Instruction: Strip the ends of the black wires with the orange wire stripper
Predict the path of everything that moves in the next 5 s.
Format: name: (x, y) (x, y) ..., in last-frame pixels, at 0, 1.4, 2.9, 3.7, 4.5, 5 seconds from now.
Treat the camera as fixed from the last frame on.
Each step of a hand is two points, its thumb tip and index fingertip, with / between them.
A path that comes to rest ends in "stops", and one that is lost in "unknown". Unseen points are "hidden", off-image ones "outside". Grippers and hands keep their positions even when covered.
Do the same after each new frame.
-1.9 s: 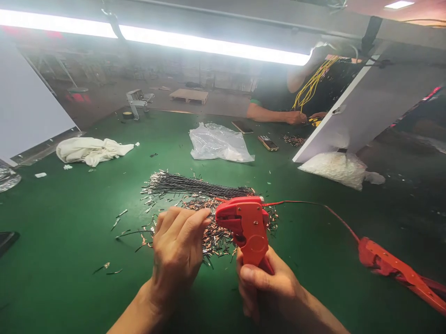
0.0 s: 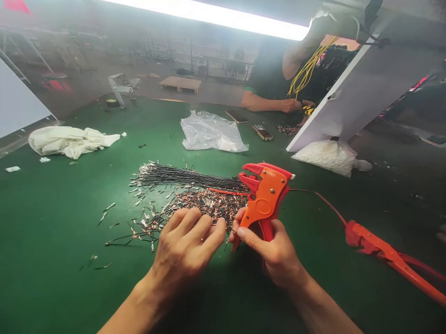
orange wire stripper: (263, 202) (253, 204) (245, 210) (245, 224) stops
small bunch of black wires: (148, 236) (156, 240) (171, 259) (143, 245) (150, 247) (150, 248)
left hand: (212, 227)/(224, 225) (221, 232)/(229, 229) (242, 262)/(251, 263) (204, 224)/(209, 219) (212, 229)/(223, 222) (215, 229)/(223, 224)
right hand: (235, 228)/(235, 222) (235, 224)/(233, 220) (239, 256)/(225, 223) (249, 268)/(229, 252) (250, 252)/(237, 260) (247, 241)/(240, 264)

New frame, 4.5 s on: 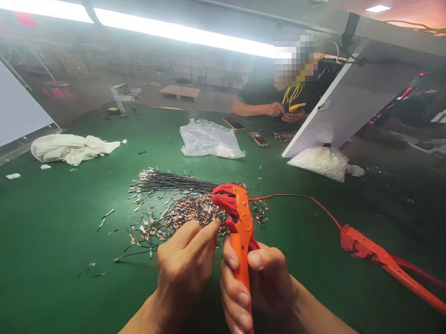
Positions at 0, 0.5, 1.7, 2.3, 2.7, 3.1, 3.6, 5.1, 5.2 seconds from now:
orange wire stripper: (241, 234) (242, 231) (237, 227) (234, 226) (237, 227) (242, 231) (241, 235) (242, 229) (243, 226)
small bunch of black wires: (150, 251) (150, 253) (151, 262) (151, 267) (133, 251) (118, 237) (122, 234) (130, 244) (133, 245)
left hand: (210, 234)/(220, 227) (213, 234)/(221, 228) (210, 229)/(215, 229) (206, 229)/(212, 229) (197, 225)/(204, 219) (184, 215)/(192, 208) (180, 218)/(195, 216) (189, 215)/(195, 208) (191, 216)/(197, 209)
right hand: (246, 255)/(234, 264) (243, 244)/(237, 268) (231, 230)/(229, 260) (233, 226)/(225, 255) (239, 241)/(221, 260) (241, 259)/(226, 266) (240, 270)/(226, 279) (231, 259)/(235, 277) (231, 252)/(237, 274)

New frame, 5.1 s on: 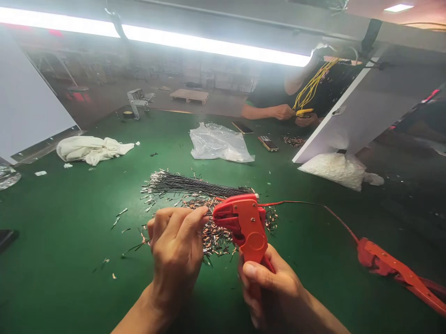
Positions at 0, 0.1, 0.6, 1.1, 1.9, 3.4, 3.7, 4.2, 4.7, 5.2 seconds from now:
orange wire stripper: (252, 236) (254, 233) (249, 237) (250, 237) (288, 214) (247, 229) (245, 226) (240, 221) (263, 204) (262, 209)
small bunch of black wires: (145, 243) (148, 245) (145, 244) (147, 222) (155, 224) (181, 257) (182, 257) (182, 260) (170, 255) (172, 253)
left hand: (200, 218)/(207, 212) (202, 220)/(208, 212) (205, 221)/(210, 220) (202, 221)/(211, 217) (208, 229)/(222, 227) (239, 253)/(243, 264) (237, 252)/(242, 267) (238, 253)/(243, 266) (229, 240)/(231, 247) (232, 242)/(236, 240)
right hand: (242, 266)/(245, 284) (241, 258)/(246, 281) (247, 266)/(236, 281) (251, 267)/(236, 281) (252, 237)/(248, 230) (250, 241)/(245, 230) (247, 239)/(244, 228) (245, 236)/(241, 227) (263, 223)/(258, 218) (250, 226)/(248, 222)

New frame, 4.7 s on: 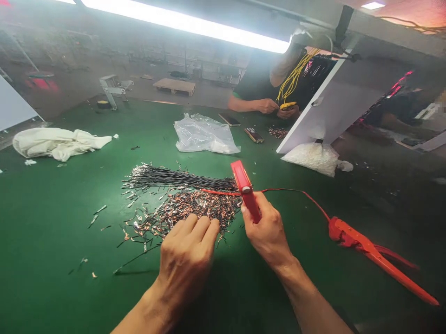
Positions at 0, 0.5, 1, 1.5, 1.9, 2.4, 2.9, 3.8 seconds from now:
orange wire stripper: (247, 193) (245, 197) (247, 199) (247, 204) (242, 211) (237, 219) (232, 228) (234, 231)
small bunch of black wires: (152, 249) (154, 246) (155, 248) (148, 261) (140, 261) (135, 259) (131, 248) (143, 264)
left hand: (213, 229)/(215, 235) (215, 230)/(220, 228) (214, 229)/(221, 226) (206, 227)/(211, 230) (199, 221)/(207, 216) (194, 220)/(203, 213) (191, 219)/(205, 214) (202, 227)/(213, 226)
right hand: (246, 211)/(242, 206) (234, 214)/(232, 211) (229, 219)/(229, 216) (231, 234)/(226, 218) (242, 253)/(223, 227) (240, 253)/(222, 241) (238, 261)/(217, 255) (239, 258)/(224, 269)

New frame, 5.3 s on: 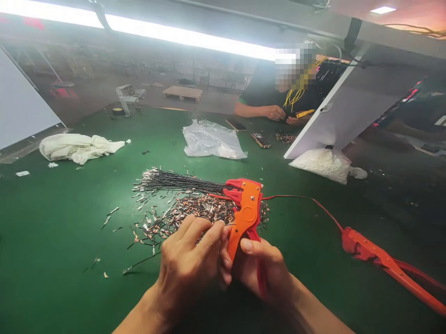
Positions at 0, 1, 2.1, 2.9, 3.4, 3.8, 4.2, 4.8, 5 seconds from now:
orange wire stripper: (247, 218) (248, 215) (239, 218) (240, 217) (243, 216) (245, 216) (251, 217) (275, 216) (275, 214)
small bunch of black wires: (153, 255) (236, 248) (159, 255) (163, 255) (159, 253) (154, 253) (157, 253) (178, 222) (185, 212)
left hand: (218, 235)/(224, 228) (227, 249)/(234, 223) (222, 247)/(222, 247) (220, 247)/(222, 246) (225, 243)/(224, 229) (207, 229)/(217, 213) (210, 240)/(223, 212) (238, 251)/(235, 282) (231, 221)/(236, 247)
right hand: (241, 243)/(225, 249) (238, 259)/(241, 255) (236, 276)/(232, 263) (236, 279)/(227, 263) (236, 267)/(225, 248) (237, 247)/(221, 228) (248, 245)/(226, 222) (274, 254)/(246, 228) (273, 251)/(245, 228)

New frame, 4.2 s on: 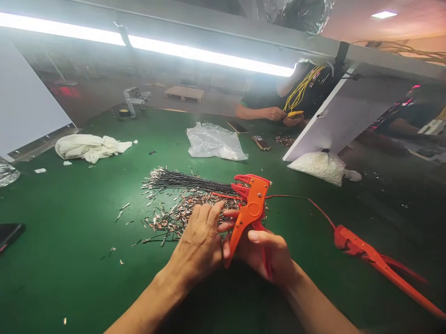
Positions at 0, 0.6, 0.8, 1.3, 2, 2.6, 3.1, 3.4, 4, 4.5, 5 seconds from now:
orange wire stripper: (252, 212) (273, 210) (272, 209) (256, 209) (246, 217) (247, 223) (247, 221) (246, 221) (246, 221) (247, 221) (245, 217)
small bunch of black wires: (169, 241) (188, 215) (194, 206) (209, 186) (214, 186) (215, 189) stops
left hand: (215, 233)/(227, 207) (240, 239)/(237, 265) (235, 214)/(238, 236) (216, 174)/(213, 183) (209, 175)/(209, 182) (204, 178)/(208, 184) (214, 181)/(214, 189) (213, 180)/(213, 188) (217, 184)/(215, 194) (220, 184)/(216, 194) (219, 186)/(214, 199)
right hand: (249, 235)/(229, 216) (271, 242)/(248, 220) (270, 240)/(247, 220) (248, 243)/(231, 219) (236, 251)/(223, 235) (236, 256)/(223, 240) (236, 256)/(225, 243) (235, 255)/(224, 242) (236, 252)/(225, 245) (236, 248)/(231, 250) (235, 246)/(234, 248)

